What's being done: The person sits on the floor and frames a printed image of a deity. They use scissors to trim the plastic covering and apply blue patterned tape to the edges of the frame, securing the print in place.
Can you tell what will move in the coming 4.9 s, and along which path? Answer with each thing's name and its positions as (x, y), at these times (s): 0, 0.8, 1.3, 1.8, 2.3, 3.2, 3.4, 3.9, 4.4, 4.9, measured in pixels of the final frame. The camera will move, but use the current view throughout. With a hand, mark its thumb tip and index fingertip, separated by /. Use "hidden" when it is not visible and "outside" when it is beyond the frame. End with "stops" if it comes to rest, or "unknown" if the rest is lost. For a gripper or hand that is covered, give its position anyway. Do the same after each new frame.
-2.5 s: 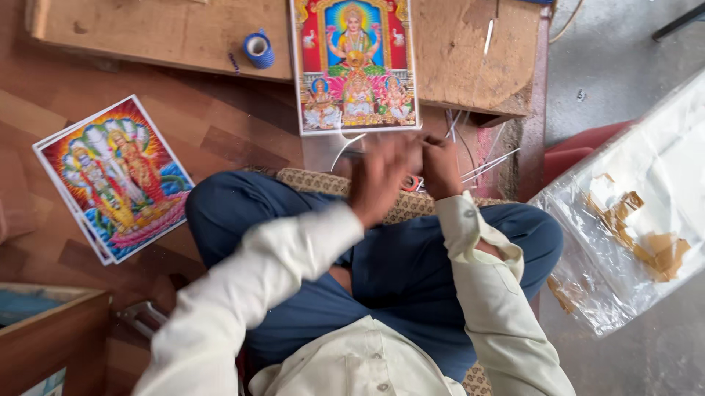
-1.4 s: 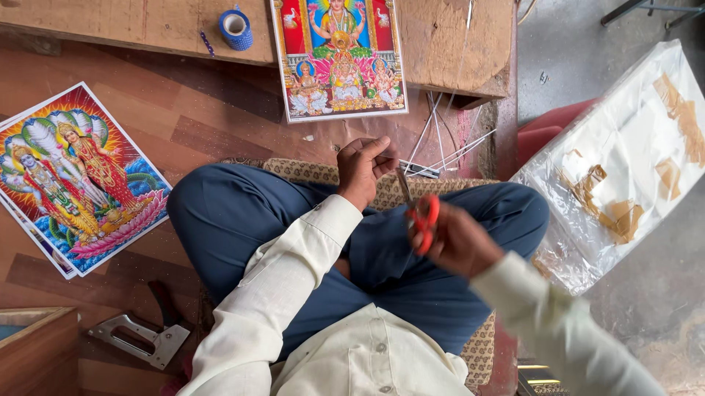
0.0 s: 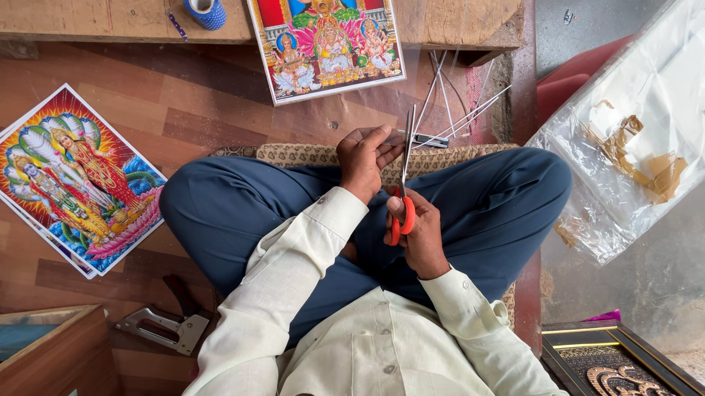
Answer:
red-handled scissors: (402, 191) (400, 182) (402, 177) (401, 172) (404, 165) (414, 142) (419, 139) (420, 140) (403, 118) (395, 123)
clear plastic sheet: (380, 82) (381, 77) (382, 76) (382, 75) (383, 76) (389, 74) (389, 75) (392, 69) (373, 61) (407, 20)
left hand: (384, 128)/(383, 129) (381, 130)/(382, 131) (382, 132)/(383, 132) (383, 135)/(384, 134) (384, 138)/(387, 136) (387, 142)/(391, 140) (389, 144)/(392, 142) (379, 131)/(380, 133) (377, 123)/(384, 128) (440, 55)/(441, 39)
right hand: (392, 199)/(386, 190) (392, 184)/(385, 180) (394, 180)/(389, 178) (395, 175)/(390, 179) (398, 165)/(393, 174) (408, 139)/(402, 156) (411, 139)/(405, 153) (411, 135)/(409, 146) (415, 124)/(424, 100) (442, 65)/(440, 55)

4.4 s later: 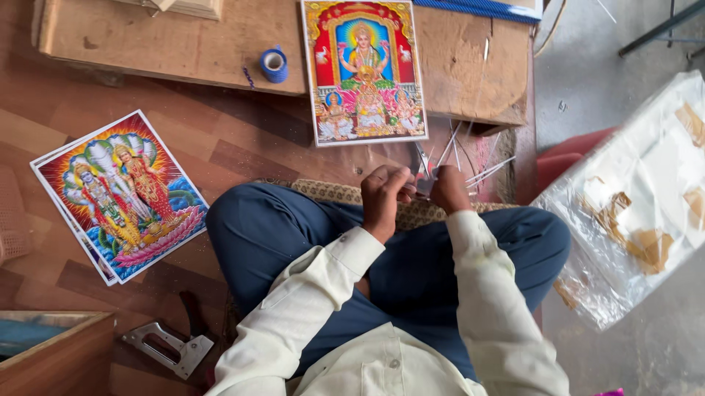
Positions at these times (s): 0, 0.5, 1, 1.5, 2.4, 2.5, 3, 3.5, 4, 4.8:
clear plastic sheet: (402, 121) (442, 93) (365, 76) (367, 73) (366, 75) (366, 75) (366, 74) (366, 78) stops
left hand: (403, 170)/(409, 175) (473, 119)/(472, 109) (335, 155)/(329, 105) (333, 145)/(328, 105) (325, 122)/(308, 95) (319, 122)/(310, 99) (318, 118)/(309, 96) (321, 114)/(316, 111) (324, 116)/(320, 114) (323, 116)/(321, 114)
right hand: (431, 177)/(440, 158) (463, 130)/(461, 122) (415, 107)/(418, 104) (406, 147)/(415, 108) (406, 146)/(422, 120) (406, 147)/(422, 122) (416, 136)/(425, 122) (424, 125)/(418, 127) (428, 123)/(423, 124) (426, 126)/(428, 117)

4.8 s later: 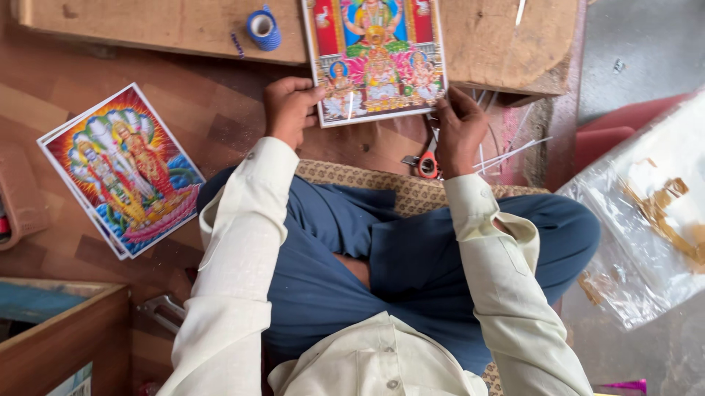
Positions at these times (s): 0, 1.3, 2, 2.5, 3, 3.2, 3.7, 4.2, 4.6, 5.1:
blue patterned tape roll: (263, 30) (263, 30) (263, 30) (263, 30) (264, 29) (285, 31) (382, 153) (380, 153) (301, 140) (302, 136)
left hand: (322, 89)/(320, 86) (321, 83)/(316, 88) (324, 88)/(316, 87) (324, 87)/(314, 87) (287, 42)/(267, 24) (304, 59)/(291, 44) (381, 169)/(381, 154) (393, 168)/(376, 157) (329, 143)/(302, 149) (324, 130)/(315, 128)
right hand: (440, 98)/(444, 87) (434, 107)/(443, 85) (429, 110)/(446, 88) (429, 110)/(442, 87) (459, 110)/(479, 95) (450, 128)/(459, 114) (396, 158)/(396, 147) (396, 147)/(397, 148) (454, 110)/(453, 114) (450, 105)/(448, 115)

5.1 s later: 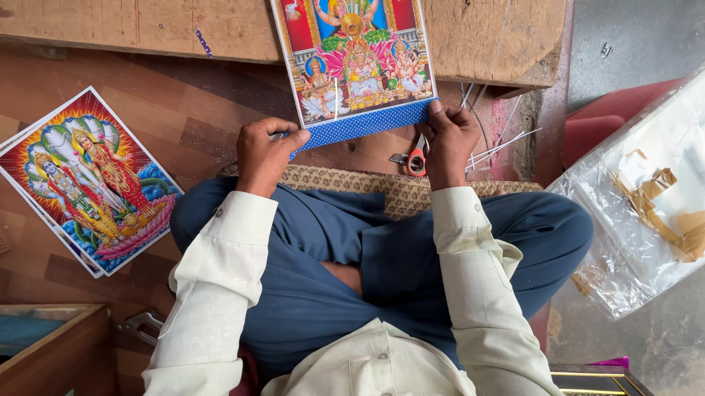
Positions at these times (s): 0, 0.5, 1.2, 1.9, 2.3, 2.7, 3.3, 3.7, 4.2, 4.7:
blue patterned tape roll: (282, 141) (282, 140) (288, 138) (289, 138) (290, 145) (293, 146) (293, 145) (298, 139) stops
left hand: (305, 134)/(295, 132) (305, 132)/(299, 132) (306, 131)/(298, 130) (306, 128)/(302, 130) (307, 127)/(304, 126) (308, 125)/(305, 127) (308, 126)/(304, 126) (316, 118)/(312, 118) stops
right hand: (438, 101)/(436, 112) (438, 99)/(437, 109) (438, 98)/(438, 106) (437, 98)/(435, 105) (439, 96)/(440, 90) (383, 126)/(376, 103) (419, 126)/(429, 93) (436, 96)/(439, 76) (427, 90)/(427, 71) (447, 86)/(429, 70)

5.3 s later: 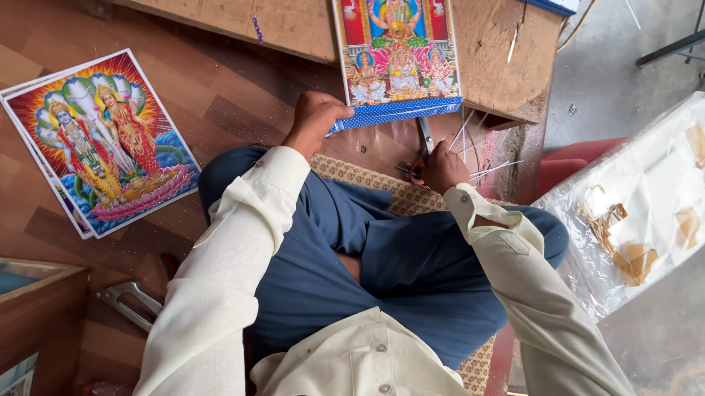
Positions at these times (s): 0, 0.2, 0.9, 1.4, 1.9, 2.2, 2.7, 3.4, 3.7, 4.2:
red-handled scissors: (425, 152) (424, 153) (359, 194) (358, 180) (356, 179) (369, 184) (383, 180) (397, 194) stops
goddess print on backing board: (397, 31) (397, 31) (397, 31) (397, 31) (397, 31) (397, 31) (397, 31) (456, 61) (550, 89) (457, 129)
blue patterned tape roll: (332, 126) (328, 130) (333, 129) (334, 129) (332, 130) (321, 105) (289, 5) (285, 17) stops
left hand: (350, 111)/(347, 110) (347, 110)/(349, 109) (342, 111)/(335, 117) (342, 113)/(338, 118) (342, 112)/(337, 117) (322, 90)/(319, 90) (306, 18)/outside (347, 39)/(337, 22) (483, 62)/outside (396, 107)/(387, 82)
right hand: (419, 161)/(438, 152) (419, 158)/(439, 146) (356, 197)/(346, 196) (350, 185)/(345, 175) (345, 192)/(344, 176) (362, 205)/(371, 184) (383, 168)/(395, 145) (428, 136)/(431, 130) (532, 180)/(537, 164) (506, 120)/(516, 110)

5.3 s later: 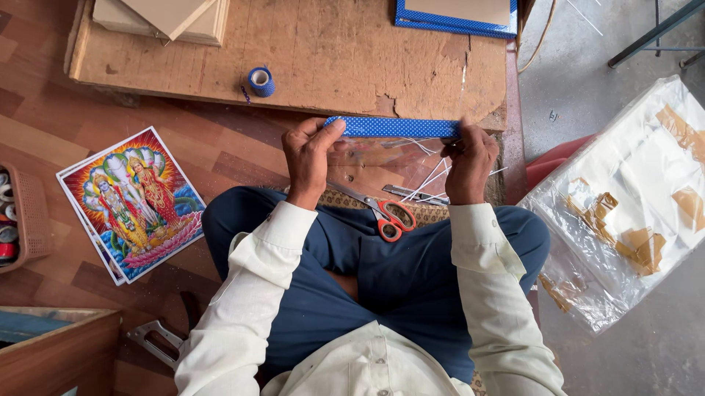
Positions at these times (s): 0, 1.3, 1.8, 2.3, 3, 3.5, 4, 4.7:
goddess print on backing board: (394, 134) (382, 127) (396, 131) (403, 137) (409, 131) (404, 129) (398, 117) (363, 95)
left hand: (337, 119)/(342, 124) (333, 109)/(335, 125) (379, 134)/(387, 119) (322, 117)/(321, 112) (364, 100)/(359, 87) (360, 87)/(360, 81) (347, 2)/(349, 14) (332, 147)/(336, 147)
right hand: (470, 121)/(456, 124) (398, 133)/(396, 122) (398, 137)/(397, 124) (463, 130)/(466, 123) (475, 128)/(475, 121) (490, 118)/(477, 110) (472, 137)/(459, 154) (418, 129)/(408, 136)

